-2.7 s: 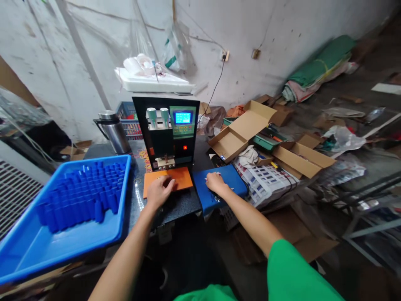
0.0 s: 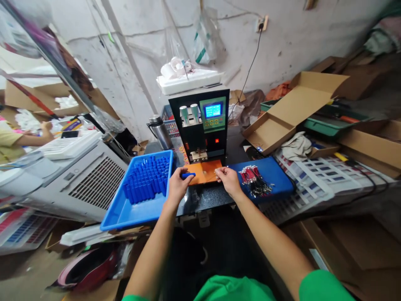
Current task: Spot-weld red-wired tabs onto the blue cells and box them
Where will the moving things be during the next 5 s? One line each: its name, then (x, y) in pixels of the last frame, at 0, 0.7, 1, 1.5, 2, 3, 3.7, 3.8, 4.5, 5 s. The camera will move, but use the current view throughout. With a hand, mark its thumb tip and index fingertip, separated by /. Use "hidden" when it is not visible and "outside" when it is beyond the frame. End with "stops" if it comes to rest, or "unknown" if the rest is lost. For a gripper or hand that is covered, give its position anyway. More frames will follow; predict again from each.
blue cylindrical battery cell: (187, 176) (202, 166) stops
red and black wire lead with tabs: (219, 171) (211, 165) (205, 162) (204, 163) (204, 163) (206, 164) (208, 167) stops
left hand: (192, 175)/(188, 170) (207, 169)/(205, 167) (206, 168)/(206, 165) (206, 169)/(206, 165) (205, 169)/(206, 166) (205, 169)/(206, 165) (198, 176)/(199, 174) (199, 179)/(201, 179) (202, 175)/(203, 179) (203, 177)/(206, 171)
right hand: (215, 169)/(216, 172) (211, 160)/(212, 164) (204, 159)/(204, 162) (202, 160)/(203, 163) (203, 160)/(203, 163) (205, 164)/(206, 166) (205, 164)/(210, 170) (205, 164)/(211, 170) (205, 171)/(206, 171) (209, 168)/(209, 170)

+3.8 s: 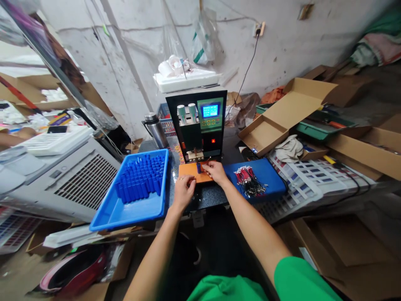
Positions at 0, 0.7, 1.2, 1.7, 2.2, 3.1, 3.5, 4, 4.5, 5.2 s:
blue cylindrical battery cell: (199, 167) (199, 167) (199, 167) (197, 170) (197, 167) (197, 166) (197, 166) (197, 167) (197, 167) (239, 138)
red and black wire lead with tabs: (204, 167) (203, 170) (205, 170) (208, 168) (205, 166) (200, 163) (200, 163) (200, 164) (201, 165) (239, 143)
left hand: (195, 179)/(196, 179) (197, 175)/(199, 179) (199, 177)/(202, 171) (201, 171)/(202, 168) (201, 168)/(201, 167) (199, 169)/(200, 165) (199, 169)/(201, 167) (198, 170)/(201, 169) (199, 170)/(201, 168) (202, 168)/(200, 168)
right hand: (201, 164)/(207, 170) (200, 171)/(202, 171) (204, 168)/(205, 170) (208, 163)/(209, 166) (206, 162)/(207, 164) (199, 161)/(200, 164) (199, 162)/(199, 164) (199, 163)/(200, 165) (199, 163)/(199, 165) (239, 136)/(239, 135)

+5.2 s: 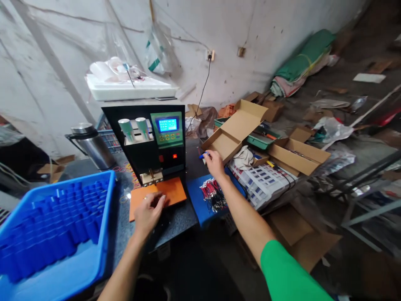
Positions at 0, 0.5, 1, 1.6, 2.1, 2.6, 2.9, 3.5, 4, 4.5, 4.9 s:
blue cylindrical battery cell: hidden hidden hidden hidden hidden hidden hidden hidden hidden (113, 226) (158, 195)
red and black wire lead with tabs: hidden hidden hidden hidden hidden (209, 178) (196, 189) (160, 224) (170, 233) (177, 223) (183, 204)
left hand: (164, 196)/(163, 195) (165, 196)/(163, 195) (165, 196)/(163, 196) (166, 196)/(164, 196) (165, 197)/(165, 196) (164, 198)/(164, 194) (181, 206)/(179, 201) (158, 231)/(159, 236) (95, 252)/(92, 234) (126, 220)/(122, 214) (163, 197)/(162, 191)
right hand: (203, 154)/(203, 153) (214, 150)/(216, 152) (212, 151)/(214, 155) (203, 182)/(202, 184) (202, 186)/(201, 187) (208, 170)/(209, 171) (197, 178)/(200, 180) (154, 228)/(158, 227) (161, 232)/(166, 234) (174, 219)/(176, 221) (181, 199)/(181, 201)

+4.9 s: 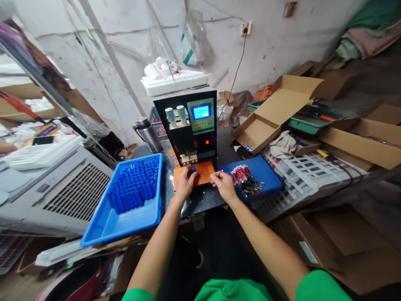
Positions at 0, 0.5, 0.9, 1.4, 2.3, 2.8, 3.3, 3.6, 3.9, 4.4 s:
red and black wire lead with tabs: (212, 179) (197, 166) (196, 166) (196, 165) (200, 170) (202, 171) (200, 174) (200, 174) (205, 171) (202, 170)
left hand: (196, 172)/(196, 168) (196, 172)/(195, 167) (196, 172)/(195, 166) (195, 172)/(195, 167) (196, 173)/(196, 168) (192, 184)/(193, 183) (195, 178)/(196, 180) (194, 179)/(195, 178) (199, 180)/(198, 169) (195, 169)/(195, 166)
right hand: (211, 175)/(211, 177) (196, 163)/(196, 166) (194, 164)/(194, 166) (194, 164)/(194, 167) (198, 169)/(201, 173) (199, 167)/(204, 173) (197, 176)/(198, 176) (198, 174)/(200, 175) (203, 168)/(205, 171) (202, 166)/(204, 170)

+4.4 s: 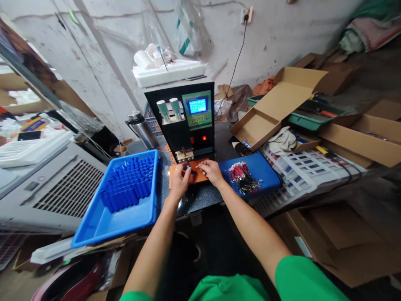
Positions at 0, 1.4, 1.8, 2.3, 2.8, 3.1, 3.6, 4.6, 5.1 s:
blue cylindrical battery cell: (186, 168) (188, 168) (188, 168) (189, 168) (197, 165) (237, 135) hidden hidden hidden
red and black wire lead with tabs: (199, 168) (192, 165) (192, 165) (193, 165) (192, 170) (234, 139) hidden hidden hidden
right hand: (198, 164)/(200, 168) (190, 162)/(191, 166) (190, 162)/(192, 166) (190, 163)/(192, 166) (197, 162)/(197, 163) (237, 133)/(235, 131) (237, 133)/(240, 136) (238, 135)/(240, 137) (226, 160)/(226, 161)

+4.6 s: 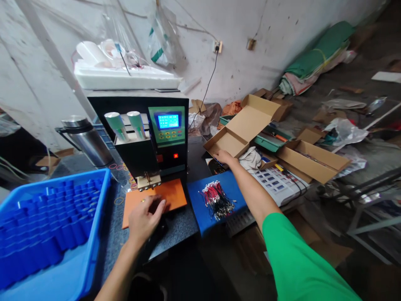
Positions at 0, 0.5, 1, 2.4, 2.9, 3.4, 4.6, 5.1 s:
blue cylindrical battery cell: hidden hidden hidden hidden hidden (80, 256) (157, 196) (156, 197)
red and black wire lead with tabs: hidden hidden hidden (155, 243) (169, 249) (173, 242) (164, 193) (162, 192)
left hand: (164, 201)/(161, 199) (164, 201)/(162, 200) (163, 203)/(162, 200) (154, 254)/(152, 259) (81, 259)/(87, 235) (86, 256)/(87, 245) (162, 201)/(160, 192) (161, 201)/(160, 192)
right hand: (214, 155)/(215, 157) (203, 184)/(203, 185) (201, 188)/(200, 190) (149, 252)/(155, 248) (161, 250)/(165, 249) (165, 246)/(168, 247) (164, 190)/(164, 192) (159, 191)/(159, 193)

